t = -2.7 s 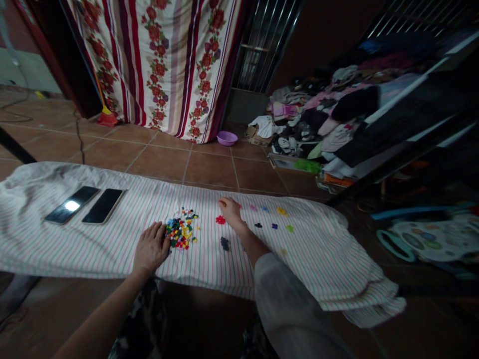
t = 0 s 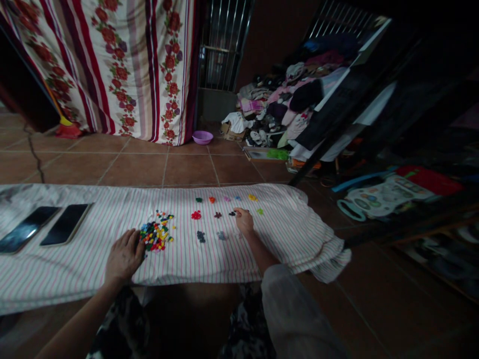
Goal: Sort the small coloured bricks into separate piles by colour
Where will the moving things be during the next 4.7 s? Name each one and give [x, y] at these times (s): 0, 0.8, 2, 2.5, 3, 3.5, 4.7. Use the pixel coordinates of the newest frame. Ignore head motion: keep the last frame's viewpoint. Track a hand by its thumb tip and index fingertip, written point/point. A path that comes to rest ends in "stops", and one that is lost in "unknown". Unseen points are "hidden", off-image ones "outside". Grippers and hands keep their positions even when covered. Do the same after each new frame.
small dark grey brick: hidden hidden hidden hidden [159, 211] [157, 213] [201, 236]
left hand: [140, 246]/[143, 241] [140, 247]/[143, 241] [142, 241]/[140, 232] [142, 241]/[140, 231] [142, 241]/[141, 230] [143, 240]/[142, 230] [140, 245]/[142, 236]
right hand: [239, 215]/[232, 210] [239, 215]/[232, 211] [221, 212]/[214, 212] [192, 217]/[185, 216] [167, 211]/[163, 211] [158, 210]/[158, 211] [203, 240]/[200, 236]

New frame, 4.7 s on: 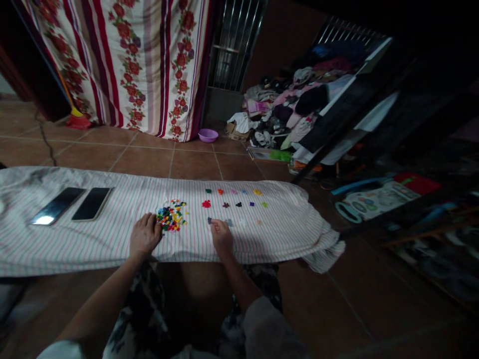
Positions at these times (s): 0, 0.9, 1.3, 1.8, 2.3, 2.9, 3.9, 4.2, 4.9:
small black brick: hidden hidden hidden hidden hidden [183, 203] [178, 201] [183, 205] [211, 209]
left hand: [159, 225]/[159, 219] [158, 226]/[158, 219] [158, 224]/[157, 216] [158, 225]/[158, 215] [163, 227]/[165, 217] [163, 225]/[165, 215] [164, 225]/[165, 215] [163, 226]/[165, 216] [161, 229]/[161, 229]
right hand: [214, 226]/[210, 222] [215, 230]/[212, 228] [216, 231]/[213, 227] [216, 231]/[213, 229] [213, 226]/[209, 224] [187, 205]/[185, 204] [182, 203]/[178, 202] [184, 208]/[181, 206] [212, 212]/[208, 211]

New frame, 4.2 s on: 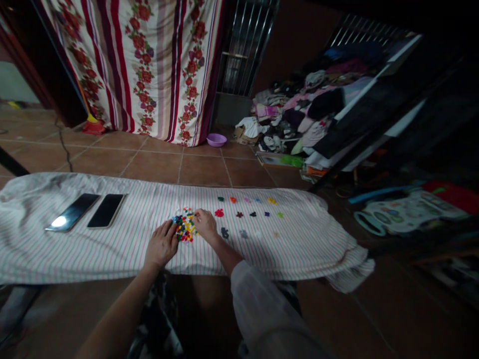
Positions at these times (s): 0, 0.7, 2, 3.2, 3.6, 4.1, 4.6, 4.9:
small black brick: [195, 214] [224, 219] [254, 214] [253, 213] hidden hidden hidden hidden
left hand: [175, 236]/[177, 225] [173, 240]/[173, 239] [173, 238]/[174, 233] stops
right hand: [196, 218]/[193, 215] [225, 222]/[221, 221] [254, 217]/[253, 212] [254, 214]/[252, 211] [260, 214]/[256, 210] [215, 210]/[210, 209] [183, 215]/[181, 216] [183, 216]/[180, 216]

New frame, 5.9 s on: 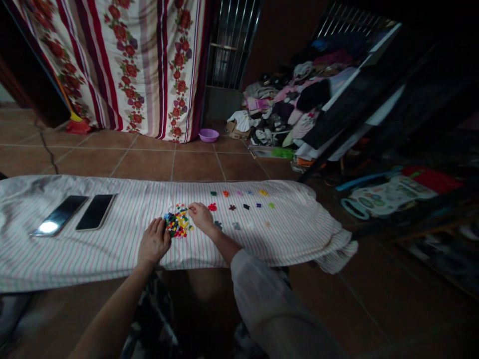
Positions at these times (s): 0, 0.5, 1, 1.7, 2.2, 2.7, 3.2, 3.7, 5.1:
small black brick: [189, 208] [234, 206] [248, 208] [247, 207] hidden hidden hidden hidden hidden
small black brick: hidden hidden hidden hidden hidden hidden [175, 211] [174, 211] [196, 209]
left hand: [167, 234]/[169, 231] [167, 235]/[168, 234] [166, 235]/[168, 234] [167, 234]/[170, 231] [167, 232]/[167, 221] [167, 232]/[170, 222] [167, 232]/[168, 220] [168, 231]/[166, 220] [168, 235]/[171, 228]
right hand: [190, 211]/[188, 209] [236, 209]/[233, 205] [252, 213]/[248, 212] [251, 214]/[246, 213] [220, 209]/[215, 209] [178, 217]/[175, 218] [176, 212]/[175, 214] [175, 211]/[174, 212] [199, 211]/[195, 210]

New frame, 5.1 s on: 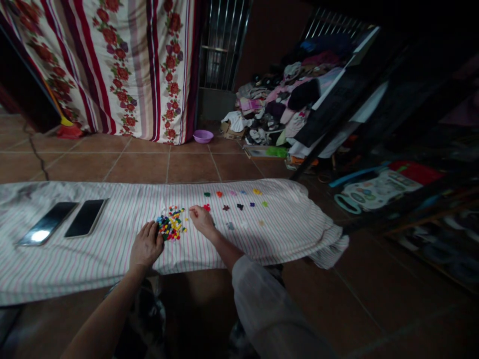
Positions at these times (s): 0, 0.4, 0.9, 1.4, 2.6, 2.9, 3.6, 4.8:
small black brick: [189, 210] [217, 207] [242, 209] [241, 207] hidden hidden hidden hidden
right hand: [192, 213]/[188, 211] [219, 209]/[215, 207] [243, 212]/[242, 210] [241, 212]/[241, 212] [243, 212]/[238, 211] [238, 210]/[233, 209] [177, 220]/[172, 221] [171, 219]/[166, 218]

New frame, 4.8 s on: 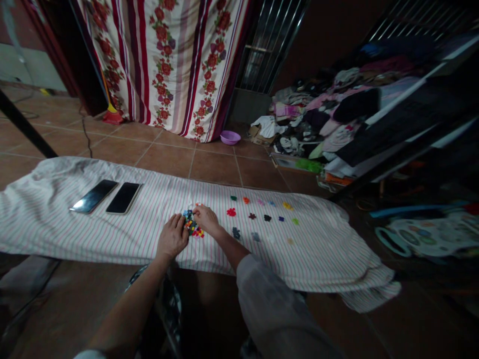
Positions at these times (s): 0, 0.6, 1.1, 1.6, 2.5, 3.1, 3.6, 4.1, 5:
small black brick: [195, 212] [200, 212] [214, 213] [249, 216] [269, 221] [269, 221] hidden hidden hidden
left hand: [186, 229]/[187, 218] [185, 230]/[188, 221] [185, 231]/[186, 224] [184, 232]/[185, 229] [183, 233]/[185, 231] [183, 233]/[185, 231] [183, 229]/[185, 220] stops
right hand: [197, 216]/[192, 214] [203, 216]/[198, 213] [215, 216]/[211, 213] [250, 219]/[245, 216] [271, 225]/[267, 219] [275, 226]/[269, 222] [250, 221]/[242, 218] [204, 222]/[197, 223] [195, 214]/[190, 214]

